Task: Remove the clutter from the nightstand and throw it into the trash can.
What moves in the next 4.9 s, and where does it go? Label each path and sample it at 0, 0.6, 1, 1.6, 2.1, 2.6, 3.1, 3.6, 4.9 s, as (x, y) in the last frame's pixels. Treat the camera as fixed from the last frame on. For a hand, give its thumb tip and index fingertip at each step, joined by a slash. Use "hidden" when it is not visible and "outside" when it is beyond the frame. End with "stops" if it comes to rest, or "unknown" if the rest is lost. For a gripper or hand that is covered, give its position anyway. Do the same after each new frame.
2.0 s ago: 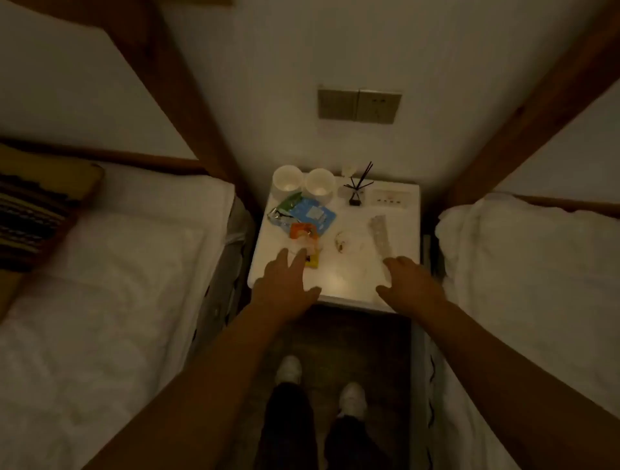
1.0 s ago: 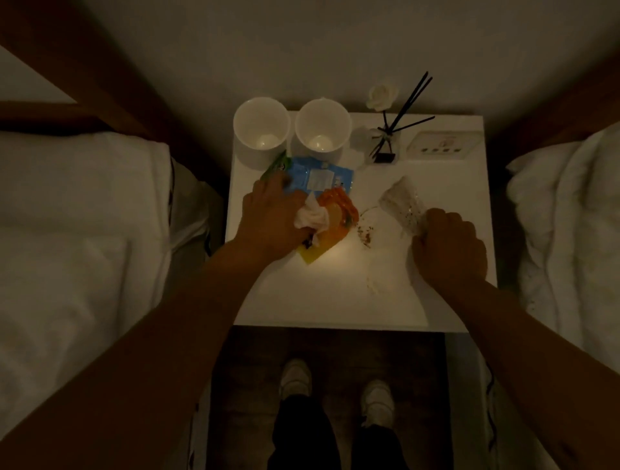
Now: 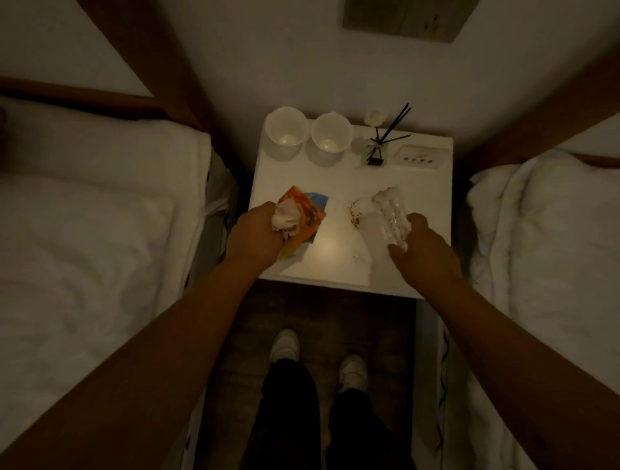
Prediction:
bunch of colorful snack wrappers and tissue: (298, 219) outside hidden hidden hidden hidden hidden hidden outside
clear plastic wrapper: (392, 217) (218, 429) hidden hidden hidden hidden hidden hidden outside
left hand: (277, 225)/(278, 220) outside unknown
right hand: (388, 245)/(407, 223) (279, 411)/(258, 346) outside unknown

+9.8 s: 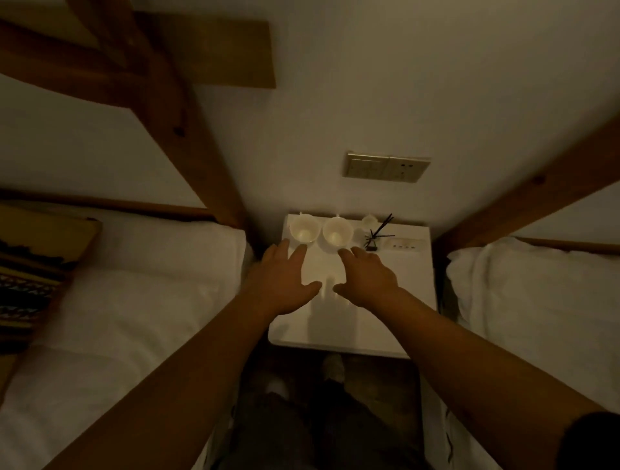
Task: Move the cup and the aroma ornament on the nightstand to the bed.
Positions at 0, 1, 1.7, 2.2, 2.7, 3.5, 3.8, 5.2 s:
white cup: (304, 230) (305, 231) (207, 270) (57, 462) outside outside outside outside
white cup: (337, 233) (330, 232) (231, 259) (81, 423) outside outside stops
left hand: (323, 280)/(306, 243) (309, 242)/(310, 218) (223, 282)/(206, 254) (85, 460)/(40, 448) outside outside (84, 463)/(34, 461) (376, 248)/(368, 233)
right hand: (332, 287)/(341, 253) (326, 248)/(325, 218) (237, 277)/(219, 247) (102, 437)/(57, 423) outside outside (111, 465)/(80, 423) (398, 249)/(399, 236)

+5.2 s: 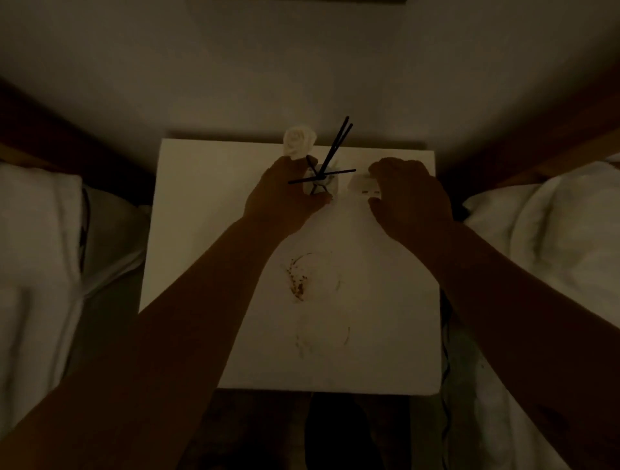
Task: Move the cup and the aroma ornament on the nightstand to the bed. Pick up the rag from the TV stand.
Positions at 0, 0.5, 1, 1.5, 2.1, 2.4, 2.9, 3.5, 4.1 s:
reed diffuser with white rose: (319, 181) (285, 184) outside outside outside outside outside stops
small white sign card: (373, 186) (340, 185) (61, 253) outside outside outside outside stops
left hand: (329, 197)/(315, 168) (293, 188)/(289, 166) outside outside outside outside outside unknown
right hand: (373, 196)/(376, 170) (345, 183)/(342, 176) (66, 247)/(69, 244) outside outside outside outside unknown

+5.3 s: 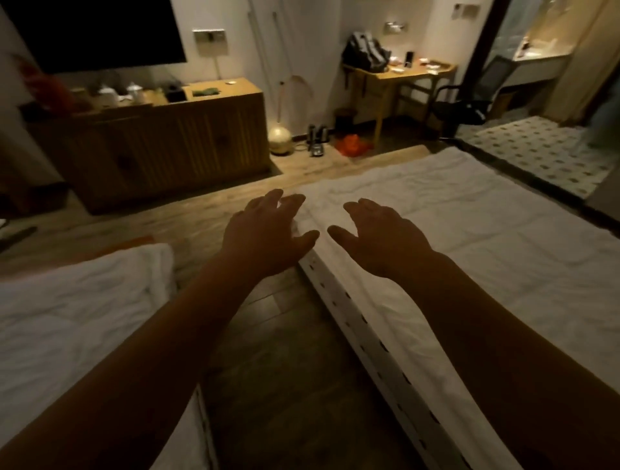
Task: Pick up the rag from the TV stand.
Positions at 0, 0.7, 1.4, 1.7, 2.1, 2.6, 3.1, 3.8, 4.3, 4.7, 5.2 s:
left hand: (317, 233)/(300, 191) (263, 168)/(245, 144) (220, 113)/(207, 96) (212, 98)/(200, 82) (210, 78)/(200, 67) (198, 72)/(191, 62) (190, 66)/(185, 60) (197, 75)/(194, 73) (199, 89)/(201, 91) (201, 94)/(200, 95) (202, 80)/(202, 81)
right hand: (329, 226)/(346, 201) (264, 167)/(270, 147) (229, 123)/(232, 104) (218, 104)/(221, 89) (218, 88)/(220, 77) (205, 77)/(206, 68) (194, 70)/(195, 62) (202, 78)/(204, 77) (208, 90)/(210, 89) (209, 93)/(211, 93) (206, 78)/(207, 77)

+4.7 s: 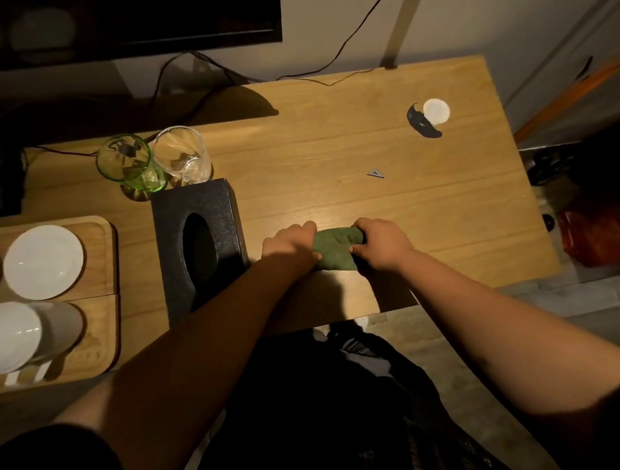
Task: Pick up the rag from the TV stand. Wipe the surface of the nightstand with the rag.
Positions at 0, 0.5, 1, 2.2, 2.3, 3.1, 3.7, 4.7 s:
green rag: (336, 248) (346, 233) (414, 203) outside outside outside hidden hidden
left hand: (319, 252)/(310, 238) (340, 219)/(339, 223) (412, 192)/(410, 180) outside outside unknown
right hand: (350, 247)/(356, 234) (363, 221)/(368, 203) (416, 203)/(430, 165) outside outside unknown

